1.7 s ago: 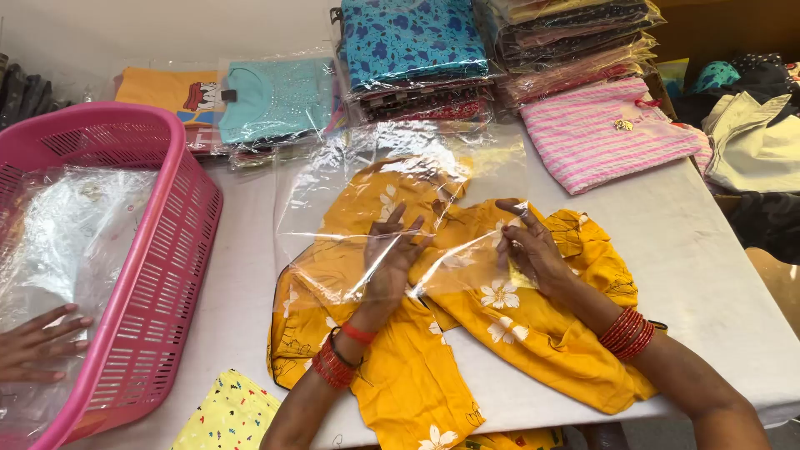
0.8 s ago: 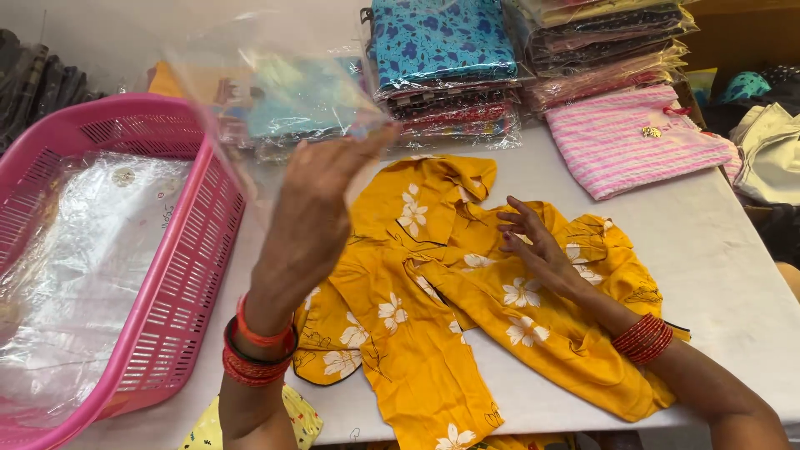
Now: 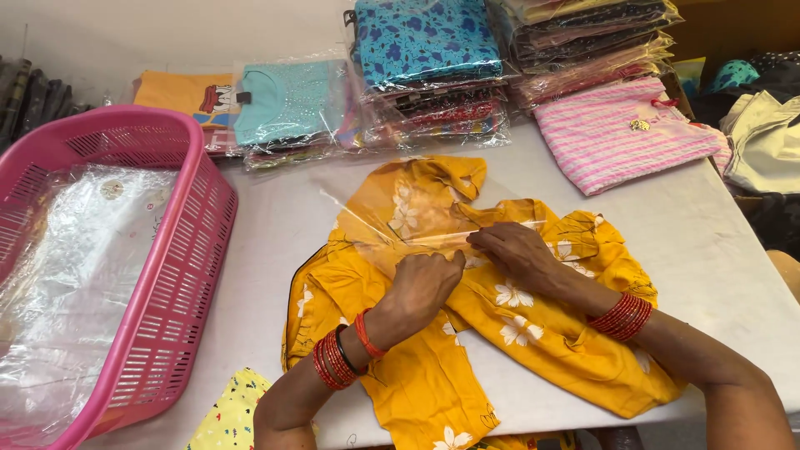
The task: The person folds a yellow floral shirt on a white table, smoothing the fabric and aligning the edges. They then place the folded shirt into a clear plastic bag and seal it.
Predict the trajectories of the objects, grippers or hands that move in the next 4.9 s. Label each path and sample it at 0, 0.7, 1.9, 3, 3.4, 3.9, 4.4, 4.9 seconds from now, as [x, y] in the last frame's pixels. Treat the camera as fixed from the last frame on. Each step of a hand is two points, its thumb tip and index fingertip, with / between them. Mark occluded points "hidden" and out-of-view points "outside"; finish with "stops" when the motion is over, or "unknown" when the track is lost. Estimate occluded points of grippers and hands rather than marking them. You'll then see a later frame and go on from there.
clear plastic bag: [419, 206] [408, 209] [411, 248] [455, 254] [455, 254] [455, 254] [434, 270] [416, 278]
pink and white striped garment: [621, 134] [621, 134] [646, 122] [640, 152] [630, 160] [611, 155] [606, 158] [615, 125]
left hand: [438, 280]/[445, 265] [406, 243]/[372, 205] [522, 254]/[538, 215] [608, 190]/[629, 205] [606, 192]/[620, 202] [595, 187]/[601, 194] [577, 234]/[580, 221] [512, 293]/[486, 250]
right hand: [484, 253]/[473, 238] [475, 202]/[455, 200] [663, 182]/[658, 134] [630, 204]/[626, 178] [626, 144]/[640, 119] [628, 177]/[621, 145] [626, 181]/[613, 157] [649, 137]/[638, 117]

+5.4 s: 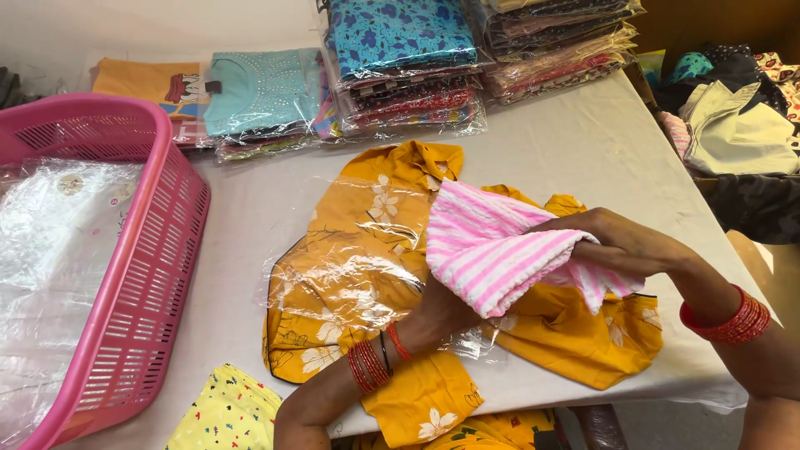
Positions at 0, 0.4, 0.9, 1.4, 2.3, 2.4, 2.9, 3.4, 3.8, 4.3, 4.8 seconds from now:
clear plastic bag: [381, 269] [377, 268] [360, 260] [351, 253] [358, 244] [355, 242] [360, 225] [341, 234] [338, 239] [337, 239] [338, 228]
pink and white striped garment: [512, 247] [518, 252] [515, 263] [519, 269] [495, 281] [494, 301] [469, 260] [468, 260] [456, 257] [452, 255] [440, 252]
left hand: [481, 278]/[489, 263] [466, 306]/[469, 293] [436, 296]/[436, 279] [405, 304]/[413, 257] [452, 292]/[469, 231] [445, 278]/[459, 224] [427, 298]/[456, 236] [422, 281]/[444, 228] [419, 281]/[437, 236] [405, 278]/[395, 244] [391, 259]/[387, 213]
right hand: [560, 247]/[528, 227] [568, 261]/[539, 241] [561, 275]/[536, 257] [564, 285]/[537, 265] [521, 279]/[510, 273] [510, 315]/[492, 288] [505, 282]/[471, 245] [511, 293]/[474, 252] [488, 277]/[456, 252] [491, 280]/[460, 250] [490, 280]/[449, 254]

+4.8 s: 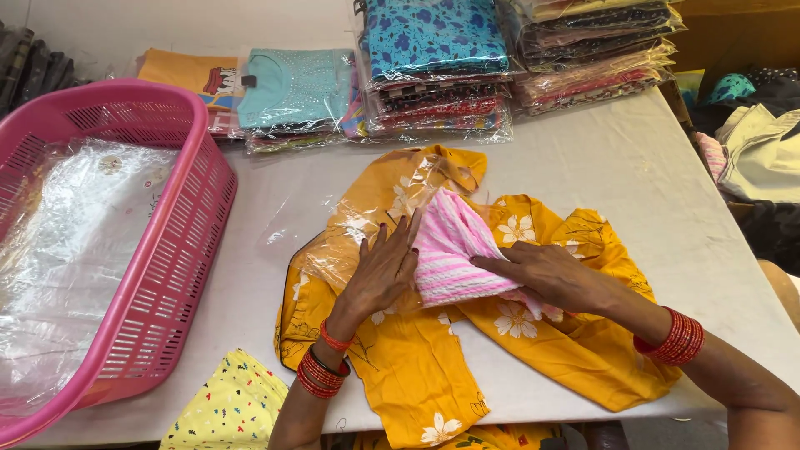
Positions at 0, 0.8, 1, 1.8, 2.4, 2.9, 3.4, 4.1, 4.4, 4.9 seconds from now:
clear plastic bag: [365, 225] [377, 222] [372, 219] [388, 226] [393, 218] [399, 221] [407, 224] [402, 221] stops
pink and white striped garment: [465, 252] [394, 235] [375, 222] [371, 213] [383, 202] stops
left hand: [416, 256]/[415, 212] [454, 272]/[448, 223] [465, 281]/[457, 228] [469, 287]/[463, 232] [474, 297]/[488, 242] [446, 257]/[441, 210] [441, 269]/[423, 219] [450, 270]/[465, 226] [447, 268]/[458, 219] [461, 287]/[472, 239]
right hand: [513, 284]/[474, 255] [439, 279]/[425, 252] [428, 264]/[417, 241] [406, 225]/[391, 200] [390, 237]/[376, 204] [411, 240]/[388, 211] [473, 230]/[452, 205] [490, 227]/[480, 204] [485, 217]/[472, 209] [443, 237]/[422, 202]

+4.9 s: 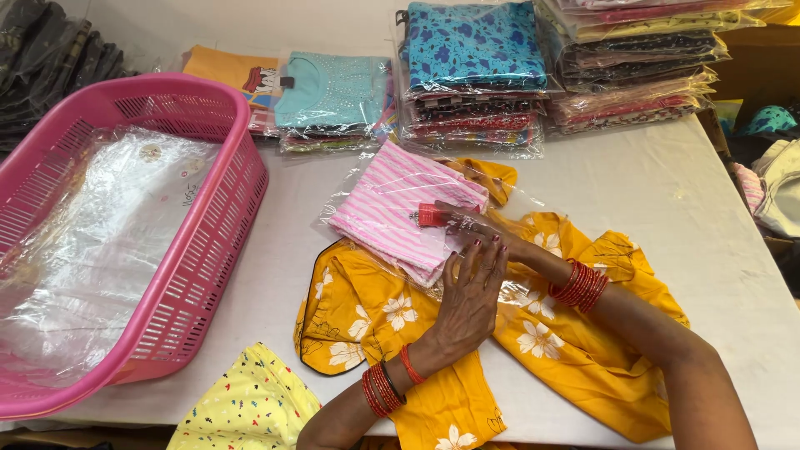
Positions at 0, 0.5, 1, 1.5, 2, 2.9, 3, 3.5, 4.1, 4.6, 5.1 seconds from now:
clear plastic bag: [428, 225] [442, 228] [432, 232] [431, 231] [414, 235] [395, 218] [393, 218] [357, 274] [354, 277] [324, 178] [311, 66]
pink and white striped garment: [406, 210] [406, 210] [408, 214] [415, 213] [394, 216] [392, 216] [389, 216] [357, 273] [354, 275] [325, 178] [316, 70]
left hand: [486, 297]/[501, 249] [481, 335]/[481, 278] [447, 316]/[460, 291] [419, 288]/[391, 263] [394, 307]/[388, 278] [341, 285]/[341, 261] [329, 278]/[329, 257] [293, 356]/[283, 356] [335, 329]/[307, 299] [281, 203]/[273, 164] [257, 82]/[248, 54]
right hand: [470, 244]/[450, 208] [591, 207]/[569, 199] [525, 208]/[501, 189] [498, 203]/[486, 177] [526, 182]/[510, 171] [485, 209]/[471, 185] [478, 199]/[471, 191] [437, 325]/[433, 320] [397, 318]/[382, 292] [414, 197]/[400, 190] [374, 80]/[378, 57]

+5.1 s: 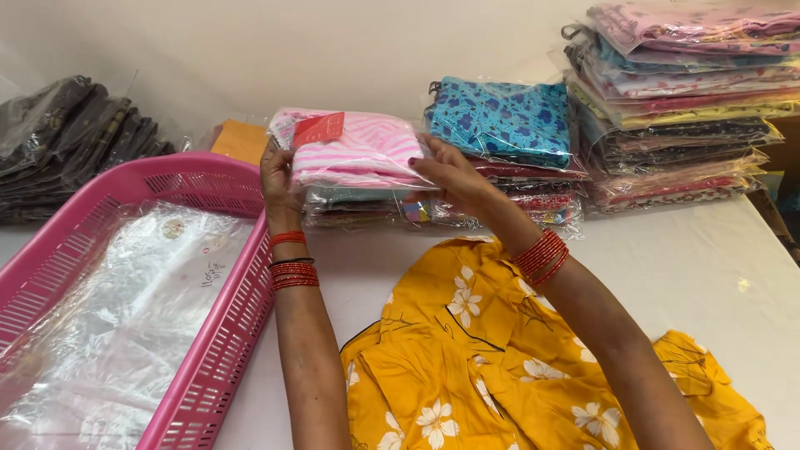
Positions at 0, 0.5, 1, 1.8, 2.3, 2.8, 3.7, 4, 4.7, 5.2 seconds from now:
clear plastic bag: [354, 150] [338, 96] [368, 149] [362, 153] [370, 144] stops
pink and white striped garment: [356, 150] [344, 96] [368, 148] [363, 152] [371, 142] stops
yellow floral shirt: [512, 369] [512, 369] [512, 369] [512, 369] [512, 369] [512, 369] [532, 310] [527, 324] [545, 402] [550, 406]
left hand: [295, 153]/[289, 127] [289, 95]/[284, 68] [318, 162]/[297, 141] [374, 158]/[364, 140] [439, 206]/[444, 177] [468, 261]/[456, 226] [416, 167]/[405, 147] [495, 397]/[497, 317] unknown
right hand: [413, 161]/[416, 136] [400, 125]/[405, 90] [418, 171]/[423, 160] [486, 134]/[498, 105] [500, 135]/[510, 103] outside/[580, 398] [746, 237]/[749, 231] [700, 290]/[697, 249] outside [652, 335]/[651, 307]

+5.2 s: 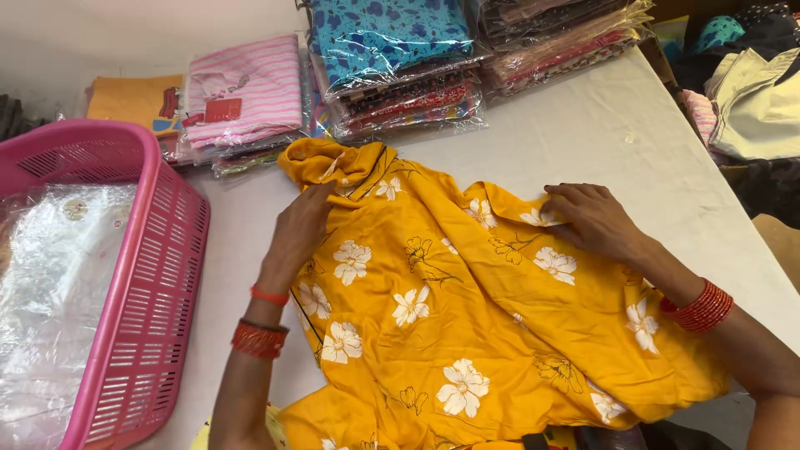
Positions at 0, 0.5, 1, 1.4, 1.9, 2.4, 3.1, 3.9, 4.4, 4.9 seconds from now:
yellow floral shirt: [481, 312] [507, 278] [505, 266] [495, 273] [476, 267] [473, 276] [467, 275] [480, 270] [486, 259] [490, 252]
left hand: [329, 210]/[333, 186] [343, 161]/[334, 151] [357, 161]/[358, 138] [330, 212]/[295, 197] [291, 163]/[281, 131] [346, 382]/[315, 366] [293, 416]/[284, 404] [412, 325]/[400, 275] [413, 238]/[407, 211] [391, 187]/[378, 162]
right hand: [552, 226]/[547, 200] [629, 107]/[635, 105] [624, 82]/[636, 85] [596, 129]/[610, 96] [613, 207]/[634, 169] [670, 418]/[658, 340] [700, 410]/[683, 389] [598, 281]/[604, 233] [614, 184]/[643, 183] [645, 169]/[666, 163]

